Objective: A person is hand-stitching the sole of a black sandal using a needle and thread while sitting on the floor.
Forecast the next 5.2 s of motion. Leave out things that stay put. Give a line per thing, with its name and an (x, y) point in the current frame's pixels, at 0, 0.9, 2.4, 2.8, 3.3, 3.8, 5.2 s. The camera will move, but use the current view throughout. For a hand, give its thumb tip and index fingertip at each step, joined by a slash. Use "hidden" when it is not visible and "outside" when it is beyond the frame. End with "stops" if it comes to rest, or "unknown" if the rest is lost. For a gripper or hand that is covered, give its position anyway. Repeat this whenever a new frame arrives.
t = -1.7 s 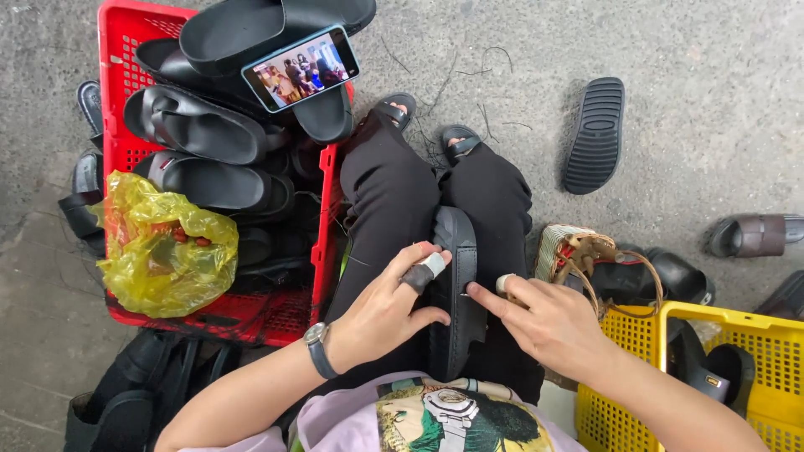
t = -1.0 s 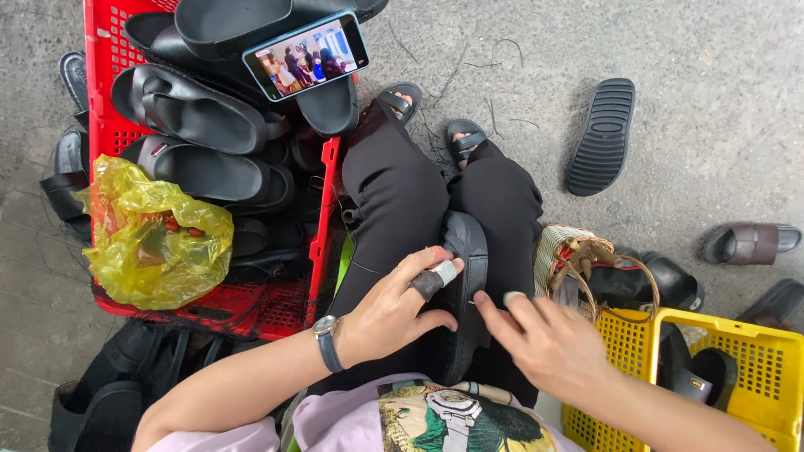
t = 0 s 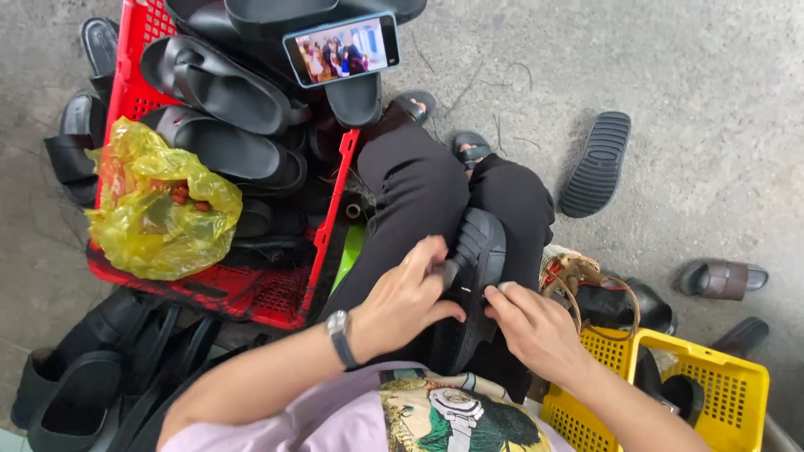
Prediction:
wooden-handled stitching awl: (498, 298) (508, 313) (503, 292) (492, 294) (501, 293) (503, 298) (551, 318)
black thread: (395, 261) (394, 280) (397, 235) (392, 247) (385, 262) (379, 276) (401, 276)
left hand: (458, 315)/(450, 278) (468, 324)/(462, 329) (459, 307)/(472, 243) (467, 312)/(471, 258) (457, 302)/(458, 279) (442, 299)/(446, 269) (472, 314)/(471, 310)
right hand: (496, 308)/(491, 286) (514, 330)/(507, 310) (517, 305)/(492, 278) (489, 307)/(488, 284) (501, 307)/(491, 281) (510, 310)/(492, 279) (572, 320)/(567, 310)

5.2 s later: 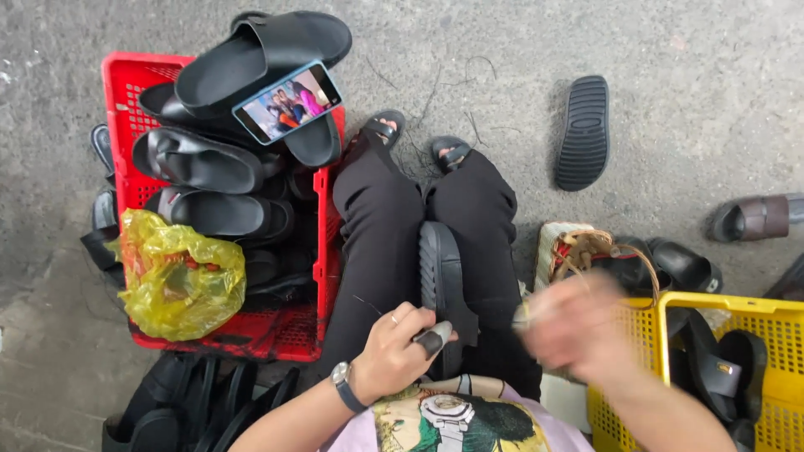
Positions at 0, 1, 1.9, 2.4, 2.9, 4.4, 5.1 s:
wooden-handled stitching awl: (528, 323) (484, 306) (473, 303) (491, 312) (553, 318) (473, 292) (472, 300)
black thread: (372, 306) (410, 264) hidden hidden (353, 305) (354, 271) (360, 290)
left hand: (449, 331)/(444, 328) (369, 181)/(377, 213) (434, 324)/(409, 314) (439, 318)/(440, 296) (438, 324)/(426, 332) (432, 307)/(424, 259) (431, 310)/(425, 284)
right hand: (550, 321)/(542, 312) (479, 310)/(463, 290) (469, 311)/(463, 287) (516, 323)/(475, 294) (567, 306)/(554, 293) (490, 304)/(452, 277) (477, 310)/(459, 288)

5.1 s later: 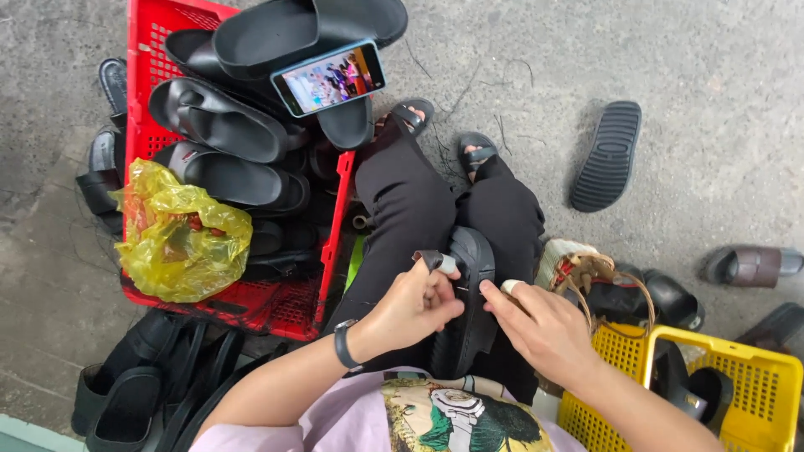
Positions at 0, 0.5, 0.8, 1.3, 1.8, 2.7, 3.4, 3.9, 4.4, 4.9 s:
wooden-handled stitching awl: (496, 298) (500, 306) (524, 295) (501, 307) (503, 299) (498, 288) (497, 294) (512, 314) (502, 301) (520, 312)
black thread: (388, 273) (393, 288) (388, 283) (385, 287) hidden hidden hidden (389, 279) (425, 253) (465, 223)
left hand: (454, 302)/(451, 275) (474, 320)/(471, 320) (466, 315)/(448, 318) (469, 319)/(452, 323) (460, 307)/(436, 309) (437, 284)/(450, 242) (449, 311)/(457, 289) (472, 304)/(478, 300) (465, 318)/(438, 284) (448, 137)/(470, 169)
right hand: (498, 308)/(487, 284) (519, 322)/(506, 309) (537, 312)/(531, 291) (512, 316)/(505, 298) (501, 332)/(502, 278) (510, 295)/(484, 272) (490, 303)/(489, 278) (528, 322)/(507, 302) (498, 328)/(498, 275) (503, 297)/(487, 293)

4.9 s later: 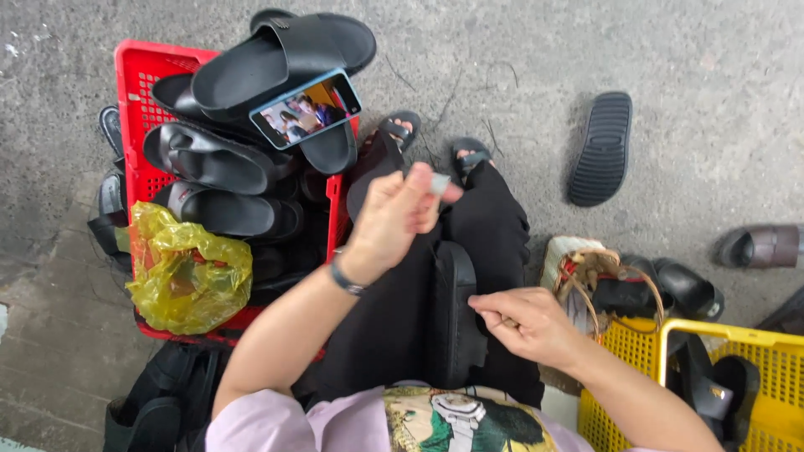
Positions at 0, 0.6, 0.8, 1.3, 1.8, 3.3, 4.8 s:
wooden-handled stitching awl: (504, 320) (483, 295) (481, 295) (479, 299) (465, 298) (496, 325) (475, 291)
black thread: (437, 239) hidden hidden hidden hidden hidden (435, 293)
left hand: (410, 157)/(437, 185) (446, 312)/(430, 280) (440, 315)/(436, 271) (445, 340)/(435, 303) (444, 315)/(426, 262) (446, 312)/(426, 317) (423, 321)/(432, 304)
right hand: (486, 307)/(469, 304) (492, 298)/(458, 283) (493, 305)/(461, 281) (484, 313)/(467, 289) (470, 302)/(442, 284) (492, 325)/(480, 298) (475, 299)/(463, 278)

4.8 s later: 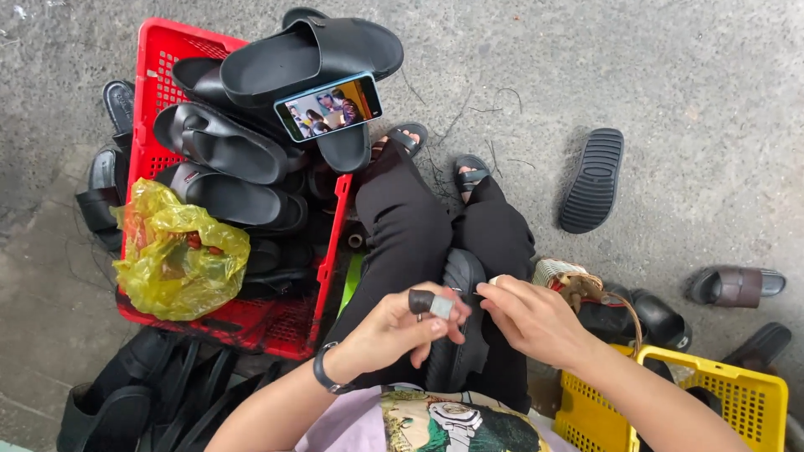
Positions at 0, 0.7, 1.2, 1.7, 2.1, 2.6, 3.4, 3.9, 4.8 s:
wooden-handled stitching awl: (494, 299) (504, 306) (501, 303) (499, 318) (505, 310) (498, 303) (485, 305) (500, 304) (518, 321)
black thread: (460, 295) hidden hidden hidden (458, 244) (392, 256) hidden hidden (473, 291)
left hand: (445, 321)/(456, 306) (470, 309)/(460, 313) (463, 315)/(438, 305) (480, 256)/(503, 276) (437, 143)/(463, 177) (454, 312)/(462, 265) (453, 319)/(429, 309) (456, 314)/(450, 297) (436, 298)/(441, 280)
right hand: (491, 307)/(484, 285) (518, 322)/(505, 303) (499, 323)/(494, 275) (492, 310)/(487, 297) (492, 291)/(479, 283) (511, 312)/(484, 286) (479, 310)/(475, 293) (516, 319)/(489, 289) (499, 328)/(497, 320)

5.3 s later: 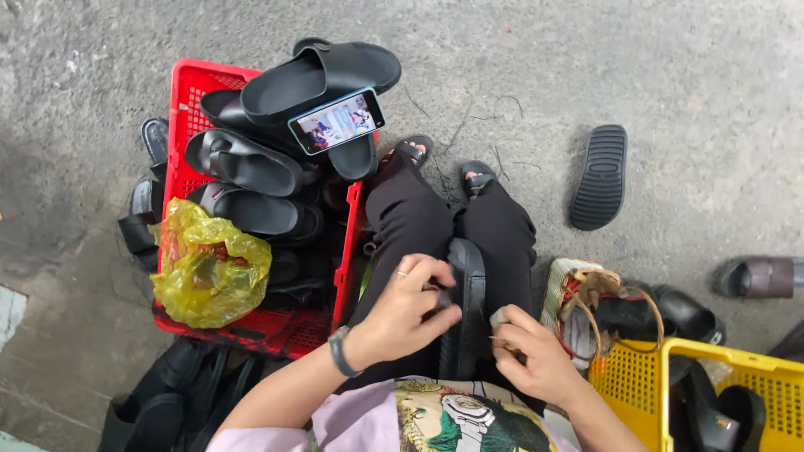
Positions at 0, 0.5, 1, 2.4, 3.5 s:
wooden-handled stitching awl: (511, 345) (512, 328) (569, 327) (523, 290) (543, 276)
black thread: (483, 289) (497, 293) (512, 297) (496, 248) hidden
red-handled thread snips: hidden hidden (599, 297) (497, 277) (517, 251)
left hand: (451, 311)/(442, 312) (446, 304)/(421, 287) (427, 269)/(418, 233) (501, 260)/(489, 260) (472, 349)/(444, 273)
right hand: (500, 354)/(500, 355) (494, 329)/(499, 338) (554, 339)/(565, 327) (492, 280)/(494, 262) (504, 272)/(501, 244)

